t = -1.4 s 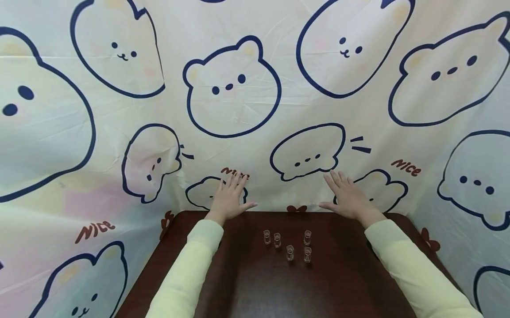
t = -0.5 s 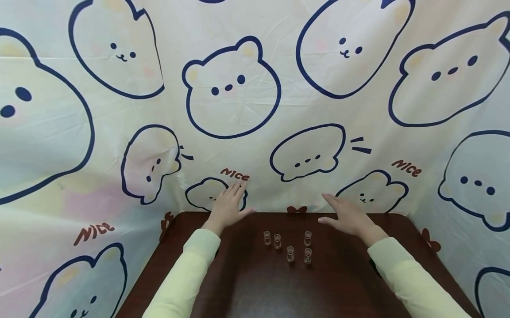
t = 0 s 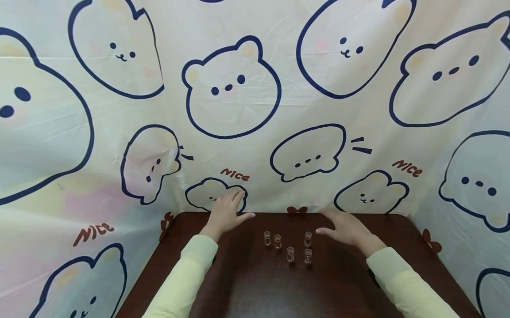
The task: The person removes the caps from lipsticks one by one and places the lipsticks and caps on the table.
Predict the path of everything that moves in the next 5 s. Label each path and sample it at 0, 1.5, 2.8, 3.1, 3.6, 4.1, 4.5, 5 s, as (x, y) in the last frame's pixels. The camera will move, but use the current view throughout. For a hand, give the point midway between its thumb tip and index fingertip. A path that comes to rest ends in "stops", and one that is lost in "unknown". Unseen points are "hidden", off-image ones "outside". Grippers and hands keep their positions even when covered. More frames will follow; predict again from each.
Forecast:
silver lipstick tube: (308, 260) (308, 260) (308, 258) (308, 259) (307, 257) (306, 253) (301, 250) (297, 242)
clear lipstick cap: (308, 254) (308, 254) (309, 251) (309, 252) (310, 251) (311, 248) (309, 245) (307, 239)
left hand: (244, 203) (245, 223) (249, 240) (250, 243) (249, 246) (250, 249) (253, 248) (258, 243)
right hand: (312, 220) (303, 254) (301, 261) (302, 260) (303, 256) (302, 251) (301, 248) (299, 242)

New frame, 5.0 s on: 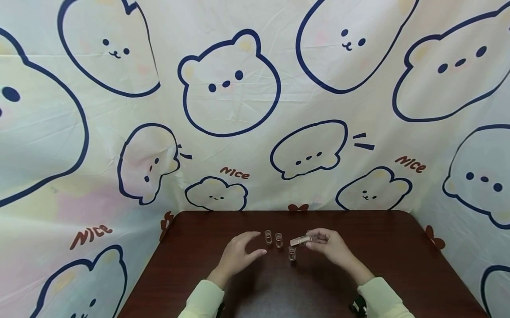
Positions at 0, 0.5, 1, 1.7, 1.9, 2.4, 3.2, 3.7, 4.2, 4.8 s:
silver lipstick tube: (299, 241) (296, 236) (294, 232) (292, 230) (292, 229) (290, 230) (288, 232) stops
clear lipstick cap: (308, 238) (305, 235) (304, 232) (302, 230) (301, 229) (300, 230) (298, 232) stops
left hand: (259, 242) (263, 241) (268, 239) (274, 234) (276, 233) (279, 232) (282, 233) stops
right hand: (301, 240) (299, 236) (297, 232) (294, 229) (293, 230) (292, 230) stops

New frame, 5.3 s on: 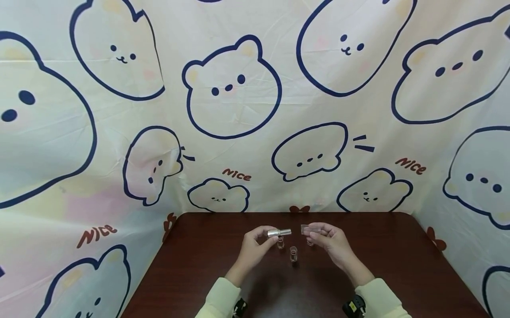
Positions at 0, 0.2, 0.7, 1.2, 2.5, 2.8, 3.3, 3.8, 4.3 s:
silver lipstick tube: (279, 232) (277, 232) (274, 232) (270, 231) (262, 233) (259, 232) (253, 230) (247, 229) (235, 229)
clear lipstick cap: (309, 229) (309, 229) (317, 228) (330, 228) (358, 228) (362, 228) (368, 228) (377, 231) (383, 236)
left hand: (272, 234) (271, 234) (268, 233) (263, 232) (256, 235) (253, 235) (248, 231) (241, 230) (230, 233)
right hand: (304, 230) (304, 230) (313, 228) (324, 228) (352, 228) (356, 228) (363, 227) (373, 231) (379, 237)

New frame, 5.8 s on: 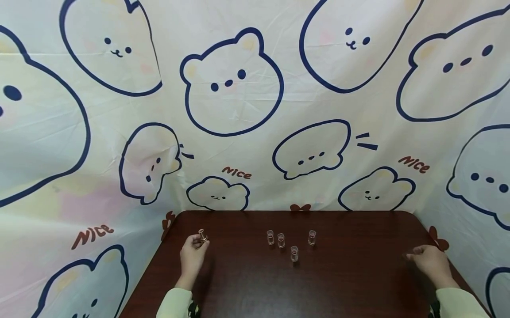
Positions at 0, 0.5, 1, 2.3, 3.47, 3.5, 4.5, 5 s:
silver lipstick tube: (203, 236) (197, 242) (195, 242) (191, 251) stops
left hand: (199, 239) (194, 244) (191, 245) (186, 255) stops

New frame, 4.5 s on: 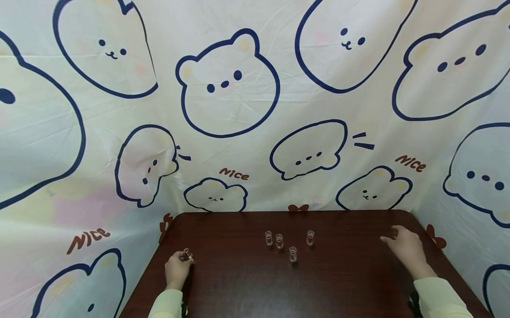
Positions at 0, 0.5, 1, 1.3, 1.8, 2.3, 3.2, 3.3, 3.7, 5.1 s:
silver lipstick with clear cap: (310, 238) (310, 238) (310, 238) (310, 238) (310, 238) (310, 238) (311, 238) (311, 238) (313, 235) (313, 226)
right hand: (383, 235) (353, 230) (329, 232) (317, 233) (306, 237) (304, 238) (304, 239) (304, 238) (306, 235) (307, 225)

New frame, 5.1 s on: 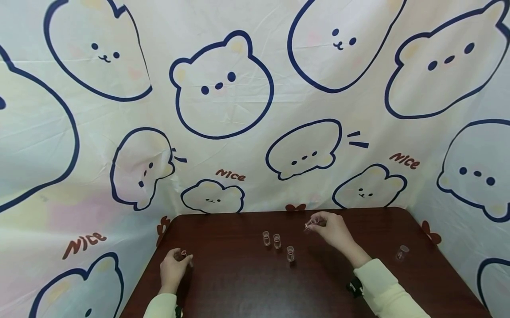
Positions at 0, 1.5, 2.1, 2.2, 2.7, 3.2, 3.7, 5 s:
silver lipstick with clear cap: (310, 225) (304, 220) (300, 220) (300, 219) (298, 218) (296, 216) (293, 215) (286, 219)
left hand: (179, 253) (220, 231) (237, 226) (239, 224) (248, 220) (256, 218) (264, 219) (276, 220)
right hand: (304, 224) (304, 218) (302, 217) (302, 217) (301, 215) (299, 214) (295, 213) (288, 217)

